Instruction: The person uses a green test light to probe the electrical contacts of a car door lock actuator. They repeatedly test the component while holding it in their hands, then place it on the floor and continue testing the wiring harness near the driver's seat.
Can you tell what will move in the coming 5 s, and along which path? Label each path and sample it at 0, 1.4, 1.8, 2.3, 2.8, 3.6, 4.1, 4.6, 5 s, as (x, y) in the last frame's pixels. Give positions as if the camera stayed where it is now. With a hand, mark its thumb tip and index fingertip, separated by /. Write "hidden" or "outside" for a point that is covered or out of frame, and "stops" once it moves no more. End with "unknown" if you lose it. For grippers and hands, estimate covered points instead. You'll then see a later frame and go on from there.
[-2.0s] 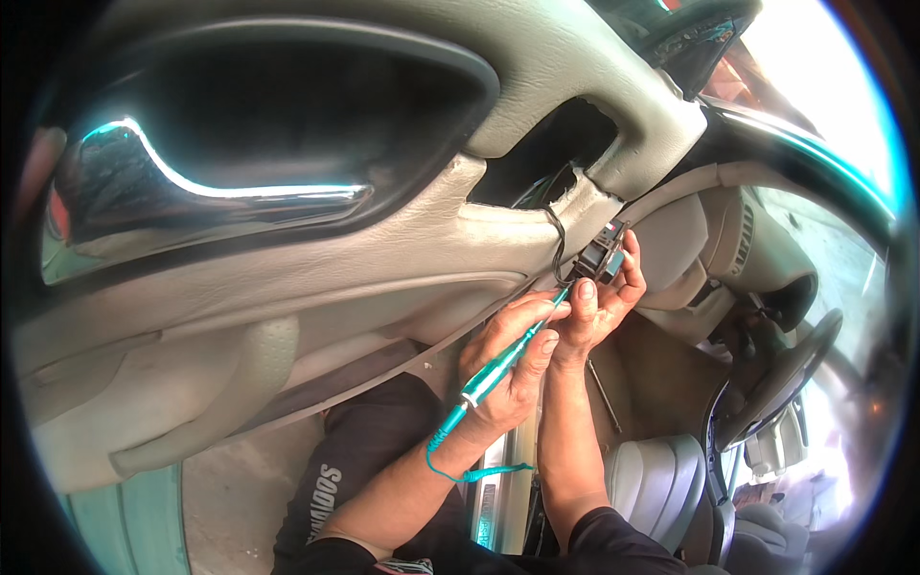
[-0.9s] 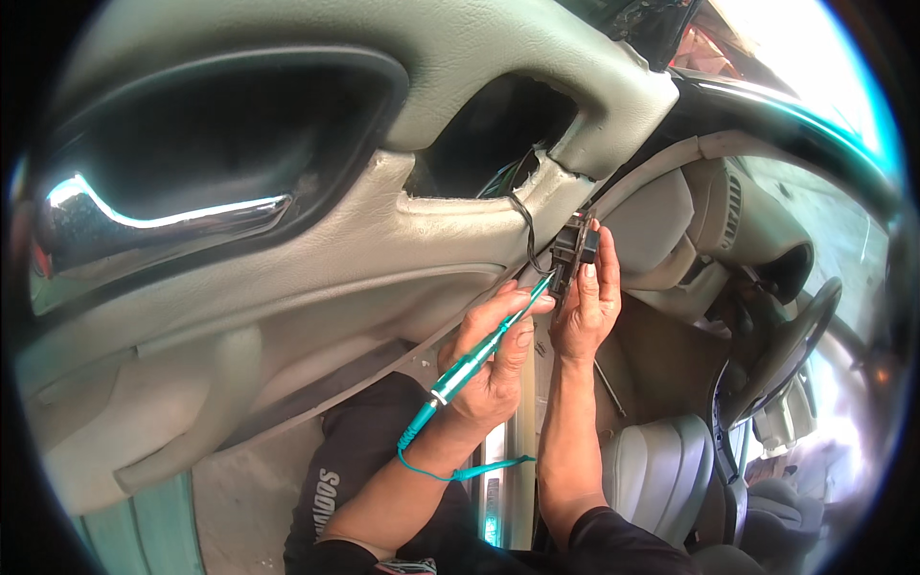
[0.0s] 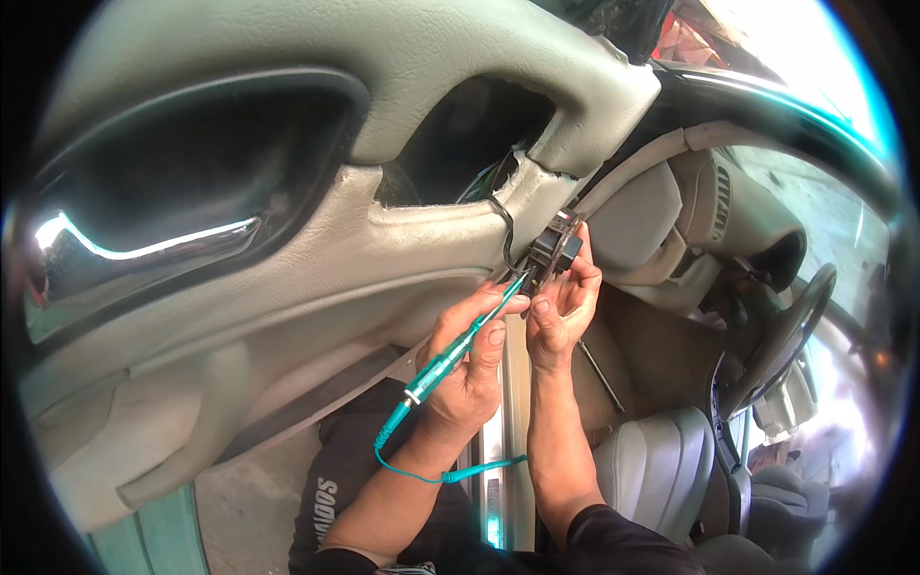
green test light: (441, 365) (454, 372) (447, 379) (445, 376) (468, 380) (464, 380) (476, 389) (473, 391) (467, 394)
black door switch module: (552, 249) (559, 247) (563, 248) (568, 245) (568, 244) (571, 238) stops
left hand: (497, 328)/(495, 294) (507, 331)/(504, 299) (505, 340)/(504, 306) (503, 342)/(500, 308) (524, 332)/(512, 303) (518, 336)/(510, 308) (521, 337)/(515, 313) stops
right hand: (534, 304)/(577, 252) (574, 260)/(596, 234) (599, 259)/(583, 217) (597, 259)/(582, 226) (593, 256)/(585, 231) (611, 246)/(594, 220) (608, 239)/(589, 213) (605, 239)/(599, 215) (605, 241)/(599, 214)

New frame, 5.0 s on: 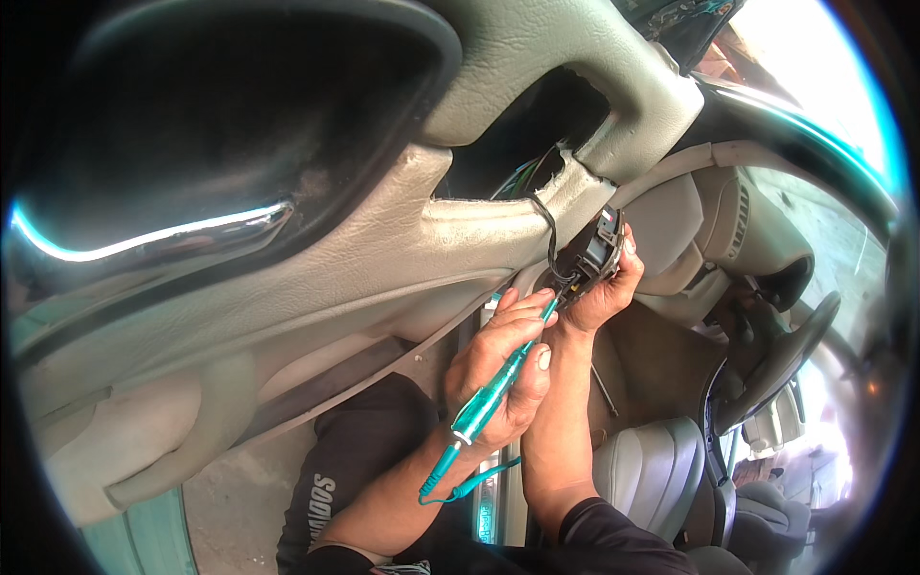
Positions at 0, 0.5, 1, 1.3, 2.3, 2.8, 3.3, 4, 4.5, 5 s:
green test light: (486, 400) (475, 385) (488, 387) (488, 386) (451, 377) (466, 378) (459, 371) (480, 385) (489, 386) (483, 370)
black door switch module: (599, 249) (589, 247) (593, 247) (594, 245) (580, 244) (585, 244) (588, 245) stops
left hand: (543, 349)/(537, 322) (535, 332)/(534, 311) (539, 337)/(538, 315) (539, 337)/(537, 313) (508, 333)/(513, 310) (523, 331)/(521, 310) (515, 330)/(513, 306) (536, 344)/(530, 313) (544, 341)/(541, 311) (542, 327)/(541, 302)
right hand: (629, 250)/(625, 221) (629, 260)/(623, 226) (617, 260)/(620, 229) (621, 267)/(620, 230) (597, 268)/(616, 226) (598, 264)/(611, 237) (608, 284)/(619, 245) (608, 259)/(606, 228) (616, 260)/(607, 229) (618, 256)/(608, 231)

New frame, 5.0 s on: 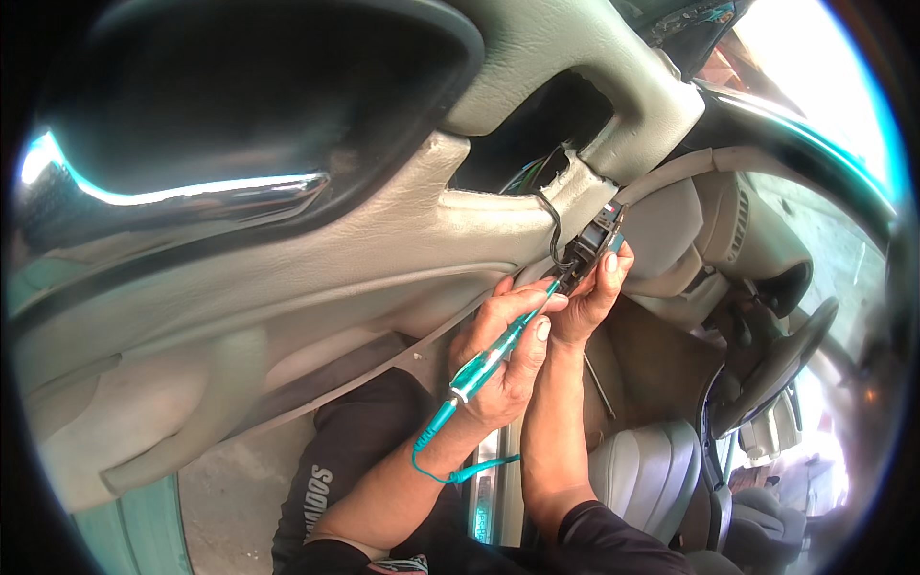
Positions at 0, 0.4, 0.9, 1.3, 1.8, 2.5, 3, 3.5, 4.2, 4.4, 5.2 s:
green test light: (486, 362) (485, 363) (487, 366) (490, 366) (483, 367) (490, 371) (491, 366) (481, 364) (468, 344) (476, 355) (446, 323)
black door switch module: (594, 240) (597, 240) (596, 243) (599, 242) (596, 238) (598, 239) (597, 242) (593, 241) (592, 237) (591, 234) (570, 226)
left hand: (544, 321)/(544, 297) (542, 321)/(543, 298) (539, 324)/(543, 299) (542, 326)/(546, 305) (541, 326)/(543, 302) (551, 331)/(544, 300) (554, 329)/(544, 298) (546, 327)/(539, 295) (511, 313)/(508, 284) (529, 324)/(525, 292) (489, 292)/(485, 258)
right hand: (619, 255)/(610, 231) (619, 259)/(608, 237) (615, 254)/(604, 231) (618, 257)/(603, 233) (622, 252)/(600, 258) (582, 278)/(611, 228) (557, 292)/(621, 237) (553, 289)/(616, 236) (536, 290)/(611, 239) (547, 291)/(614, 238) (514, 274)/(592, 223)

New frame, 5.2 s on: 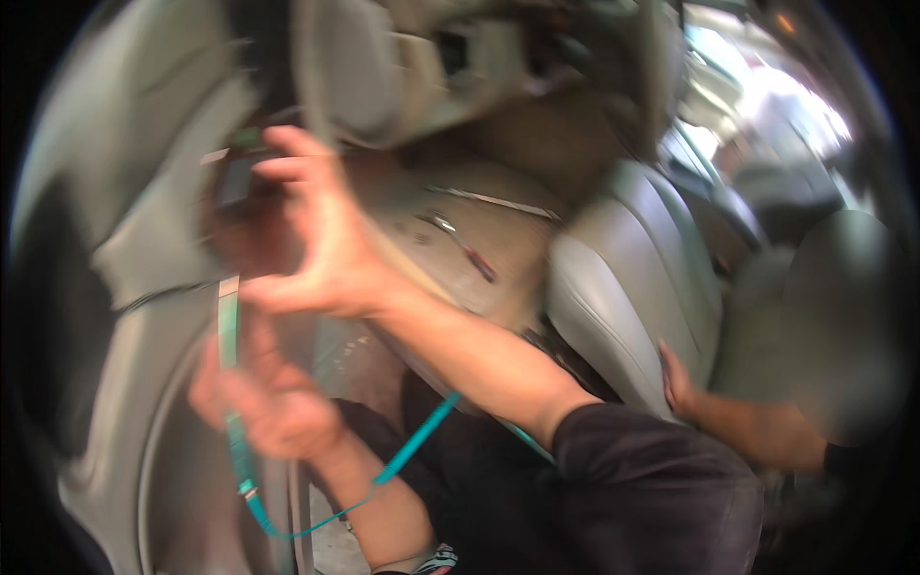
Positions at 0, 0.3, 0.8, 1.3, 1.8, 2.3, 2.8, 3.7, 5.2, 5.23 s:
green test light: (236, 431) (213, 426) (183, 414) (203, 432) (261, 435) (263, 409) (257, 414) (258, 423) (181, 400) (182, 406)
black door switch module: (247, 198) (232, 192) (218, 225) (232, 203) (258, 199) (261, 187) (264, 191) (260, 188) (252, 185) (238, 191)
left hand: (222, 381)/(216, 330) (192, 383)/(203, 298) (167, 390)/(175, 305) (188, 352)/(198, 328) (254, 324)/(241, 322) (254, 304)/(240, 304) (253, 311)/(239, 310) (255, 314)/(238, 313) (196, 309)/(201, 298) (197, 303)/(199, 295)
right hand: (254, 300)/(269, 159) (234, 297)/(277, 161) (211, 308)/(257, 176) (232, 312)/(273, 174) (275, 289)/(285, 161) (271, 272)/(291, 150) (276, 279)/(295, 156) (272, 278)/(290, 151) (384, 260)/(435, 218) (431, 252)/(474, 232)

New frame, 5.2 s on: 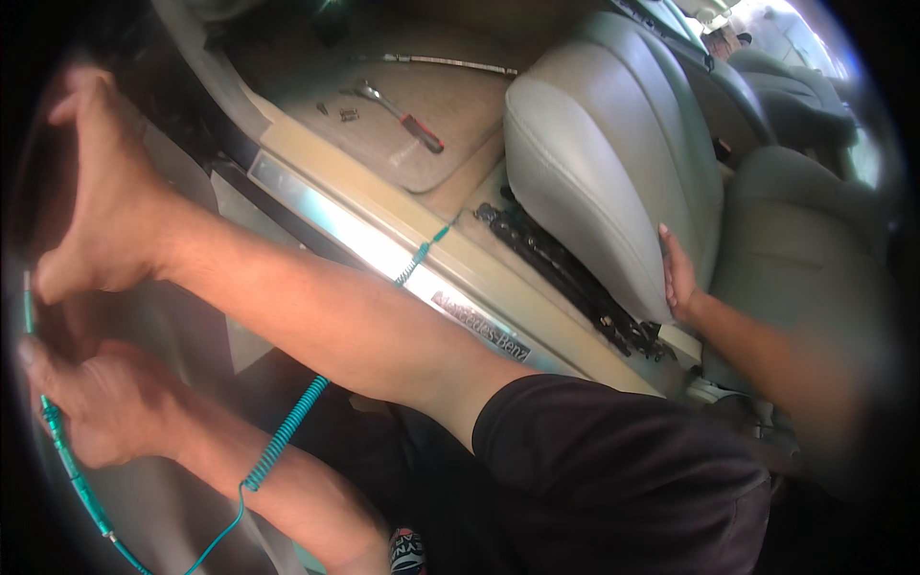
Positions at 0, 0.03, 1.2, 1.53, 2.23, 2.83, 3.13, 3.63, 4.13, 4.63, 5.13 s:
green test light: (60, 438) (61, 445) (111, 466) (125, 442) (133, 439) (135, 424) (134, 421) (128, 409) (128, 415) (130, 414) (132, 401)
black door switch module: (43, 180) (44, 190) (47, 194) (49, 188) (54, 182) (59, 173) (52, 184) (55, 180) (51, 184) (62, 176) (65, 164)
left hand: (34, 340)/(47, 320) (30, 336)/(43, 319) (60, 344)/(58, 350) (72, 333)/(66, 331) (71, 331)/(61, 330) (74, 317)/(62, 321) (74, 316)/(65, 320) (77, 309)/(67, 311) (72, 314)/(64, 315) (76, 314)/(65, 315) (76, 297)/(64, 307)
right hand: (210, 175)/(278, 96) (277, 140)/(348, 99) (72, 283)/(64, 126) (81, 280)/(65, 125) (81, 274)/(69, 127) (80, 268)/(80, 120) (77, 279)/(72, 124) (81, 270)/(73, 119) (78, 274)/(68, 129) (67, 175)/(80, 99) (68, 157)/(76, 108)

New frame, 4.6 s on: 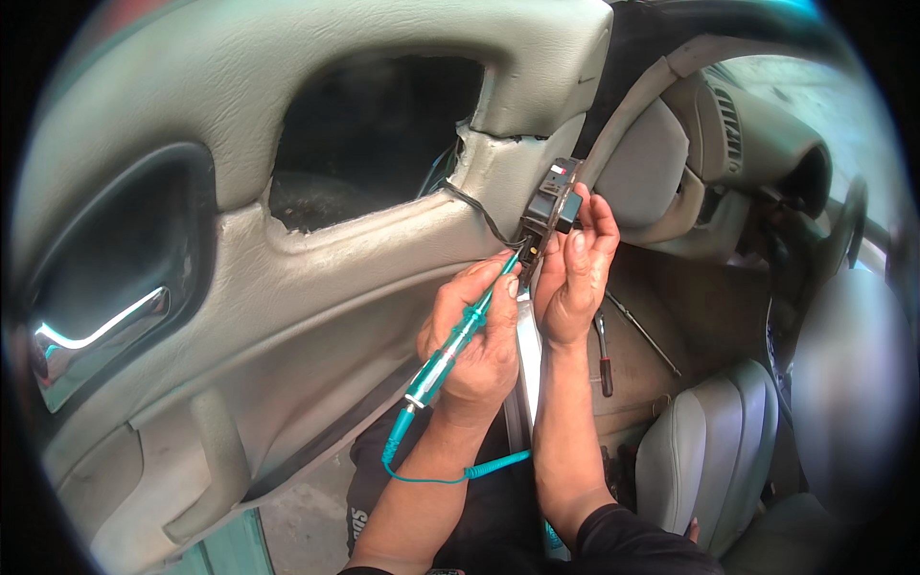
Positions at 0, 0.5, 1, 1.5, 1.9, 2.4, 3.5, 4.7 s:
right hand: (581, 238)/(589, 191) (584, 227)/(583, 190) (584, 230)/(591, 190) (581, 226)/(588, 189) (565, 244)/(592, 188) (529, 250)/(594, 192) (531, 267)/(595, 192) (532, 266)/(597, 188)

